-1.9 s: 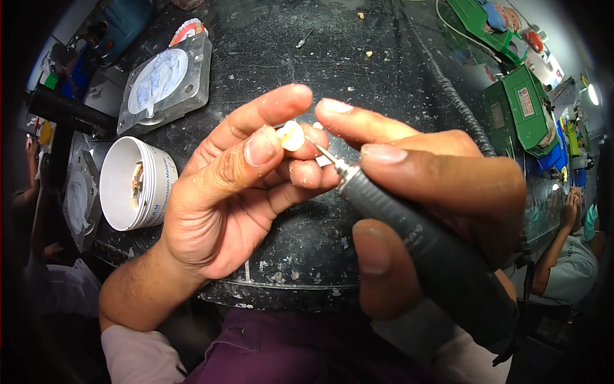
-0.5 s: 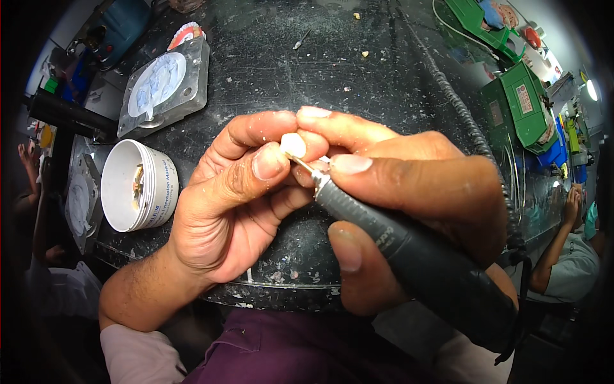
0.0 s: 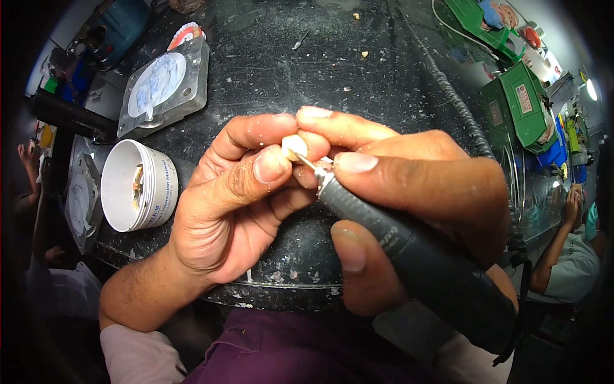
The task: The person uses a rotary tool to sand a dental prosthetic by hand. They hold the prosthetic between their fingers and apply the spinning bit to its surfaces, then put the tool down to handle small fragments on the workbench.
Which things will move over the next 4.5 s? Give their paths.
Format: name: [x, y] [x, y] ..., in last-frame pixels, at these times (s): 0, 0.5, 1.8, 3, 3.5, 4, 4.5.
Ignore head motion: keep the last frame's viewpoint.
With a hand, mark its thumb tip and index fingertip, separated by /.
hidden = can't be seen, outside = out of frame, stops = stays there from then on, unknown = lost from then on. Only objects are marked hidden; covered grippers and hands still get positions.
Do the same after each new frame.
dark gray rotary handpiece: [414, 257] [419, 260] [429, 247] [428, 297] [418, 290] [425, 295] [417, 291]
left hand: [250, 161]/[277, 106] [253, 160]/[281, 107] [276, 155]/[292, 114] [252, 158]/[264, 100] [245, 157]/[257, 107] [245, 162]/[256, 106] [246, 165]/[254, 116]
right hand: [326, 217]/[340, 167] [323, 222]/[336, 178] [338, 221]/[373, 150] [337, 264]/[346, 216] [330, 262]/[309, 183] [334, 263]/[317, 161] [337, 256]/[307, 170]

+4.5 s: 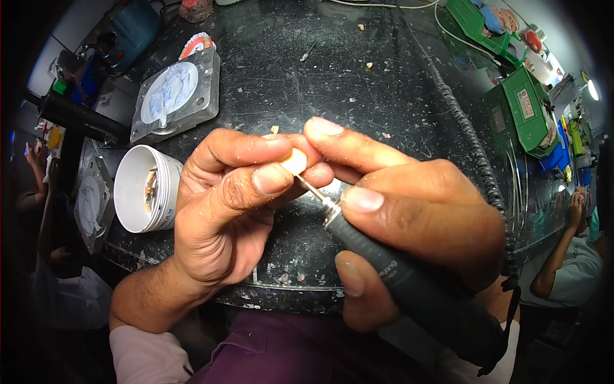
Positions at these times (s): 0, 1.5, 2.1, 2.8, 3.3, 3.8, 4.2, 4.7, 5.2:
dark gray rotary handpiece: [413, 284] [408, 303] [415, 300] [406, 295] [430, 298] [426, 297] [425, 297] [411, 264] [418, 271]
ivory prosthetic tooth: [295, 161] [294, 168] [293, 162] [294, 164] [298, 169] [296, 176] [293, 178] [303, 150] [306, 142]
left hand: [257, 172]/[265, 128] [255, 188]/[259, 143] [258, 182]/[263, 130] [262, 183]/[268, 141] [276, 175]/[231, 64] [277, 184]/[219, 57] [271, 184]/[225, 65] [278, 168]/[292, 120] [281, 158]/[300, 106]
right hand: [341, 253]/[313, 176] [322, 280]/[340, 211] [337, 248]/[339, 228] [329, 267]/[352, 210] [330, 261]/[367, 221] [332, 261]/[342, 227] [324, 264]/[337, 215] [326, 248]/[355, 182] [327, 256]/[316, 203]

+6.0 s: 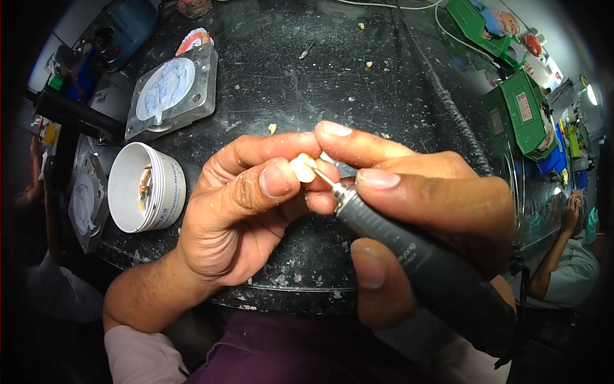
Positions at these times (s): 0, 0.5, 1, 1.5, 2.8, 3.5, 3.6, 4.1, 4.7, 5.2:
dark gray rotary handpiece: [426, 269] [422, 269] [427, 269] [421, 276] [420, 268] [424, 266] [425, 267] [508, 87] [486, 71] [515, 88]
ivory prosthetic tooth: [303, 168] [306, 168] [302, 169] [299, 168] [303, 164] [305, 162] [303, 162] [293, 93] [361, 26] [361, 26]
left hand: [261, 172]/[304, 133] [265, 169]/[305, 132] [267, 172]/[294, 129] [266, 170]/[288, 126] [267, 174]/[288, 131] [274, 170]/[297, 125] [272, 169]/[298, 124] [283, 89]/[295, 74] [345, 21]/[341, 18] [303, 25]/[271, 27]
right hand: [337, 214]/[387, 175] [322, 240]/[372, 182] [328, 239]/[363, 189] [321, 244]/[356, 188] [331, 224]/[357, 190] [327, 221]/[369, 184] [352, 225]/[387, 178] [473, 42]/[470, 45] [447, 39]/[449, 43] [487, 37]/[490, 45]

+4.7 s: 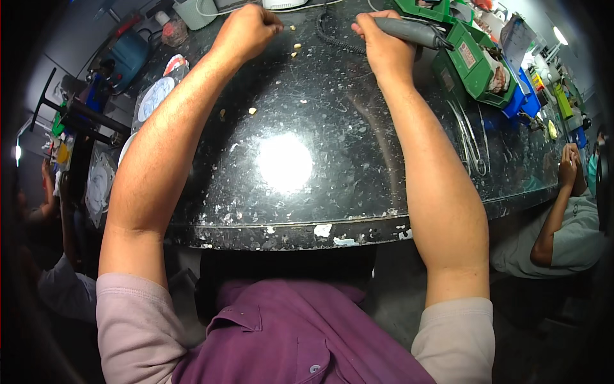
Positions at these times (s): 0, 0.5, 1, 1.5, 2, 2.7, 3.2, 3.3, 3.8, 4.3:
dark gray rotary handpiece: [408, 31] [427, 31] [446, 32] [415, 40] [298, 93] [289, 98] [276, 94] [279, 94] [388, 47] [389, 43]
ivory prosthetic tooth: [252, 110] [252, 110] [252, 110] hidden hidden [250, 104] [240, 103] [241, 102] [233, 88] hidden
left hand: [279, 28]/[278, 26] [229, 41]/[213, 47] [248, 109]/[246, 96] [249, 100]/[251, 93] [224, 99]/[232, 66] [214, 103]/[233, 85] [210, 104]/[234, 83] [211, 104]/[236, 84] [225, 88]/[230, 78] [275, 47]/[276, 45]
right hand: [360, 15]/[366, 19] outside/[389, 4] outside/[410, 1] outside [245, 101]/[234, 63] [252, 103]/[237, 78] [246, 101]/[233, 73] [245, 103]/[232, 77] [331, 13]/[336, 1] [350, 26]/[353, 18]

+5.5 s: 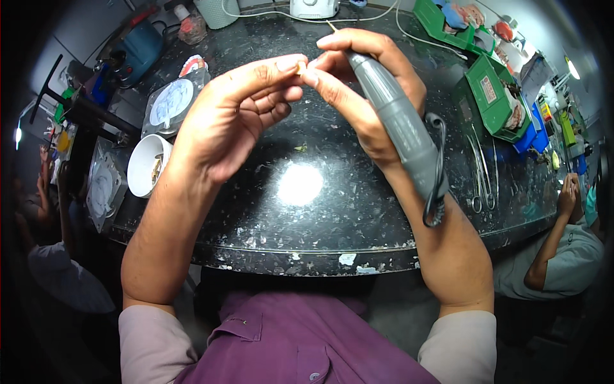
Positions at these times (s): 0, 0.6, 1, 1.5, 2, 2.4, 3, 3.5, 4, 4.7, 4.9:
dark gray rotary handpiece: [395, 120] [378, 130] [432, 81] [327, 148] [343, 101] [318, 127] [326, 141] [331, 145] [334, 147] [334, 142] [332, 140]
ivory prosthetic tooth: [302, 69] [282, 90] [284, 118] [283, 121] [323, 164] [275, 117] [273, 123] [271, 125] [271, 125] [273, 130] [272, 130]
left hand: [276, 58]/[302, 60] [259, 88]/[277, 78] [261, 113]/[279, 100] [261, 124]/[274, 113] [314, 180]/[318, 161] [254, 121]/[267, 105] [247, 129]/[265, 108] [252, 123]/[270, 103] [250, 124]/[269, 105] [260, 128]/[275, 111] [260, 128]/[275, 112]
right hand: [313, 76]/[326, 40] [298, 89]/[307, 54] [388, 41]/[390, 13] [285, 141]/[302, 99] [320, 111]/[347, 68] [285, 146]/[313, 97] [278, 137]/[297, 103] [286, 129]/[294, 108] [282, 135]/[287, 110] [285, 130]/[288, 108] [287, 127]/[289, 111]

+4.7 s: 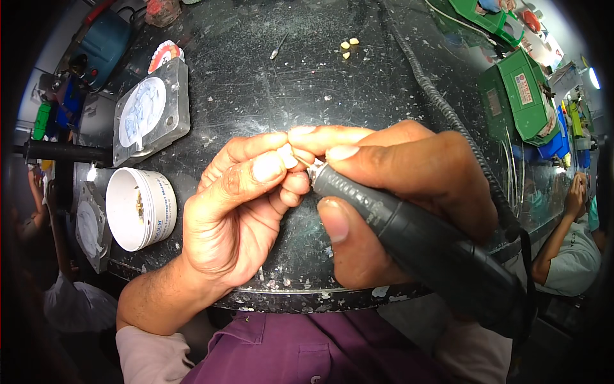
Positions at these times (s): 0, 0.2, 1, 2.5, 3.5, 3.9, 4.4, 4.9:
left hand: [268, 158]/[288, 128] [267, 158]/[287, 129] [263, 153]/[285, 130] [265, 152]/[283, 130] [268, 154]/[278, 128] [264, 155]/[275, 128] [264, 156]/[275, 129] [264, 154]/[277, 125]
right hand: [321, 194]/[329, 162] [325, 192]/[331, 170] [309, 186]/[335, 154] [314, 180]/[333, 154] [318, 176]/[337, 155] [316, 169]/[334, 165] [316, 170]/[336, 167] [320, 181]/[343, 172]

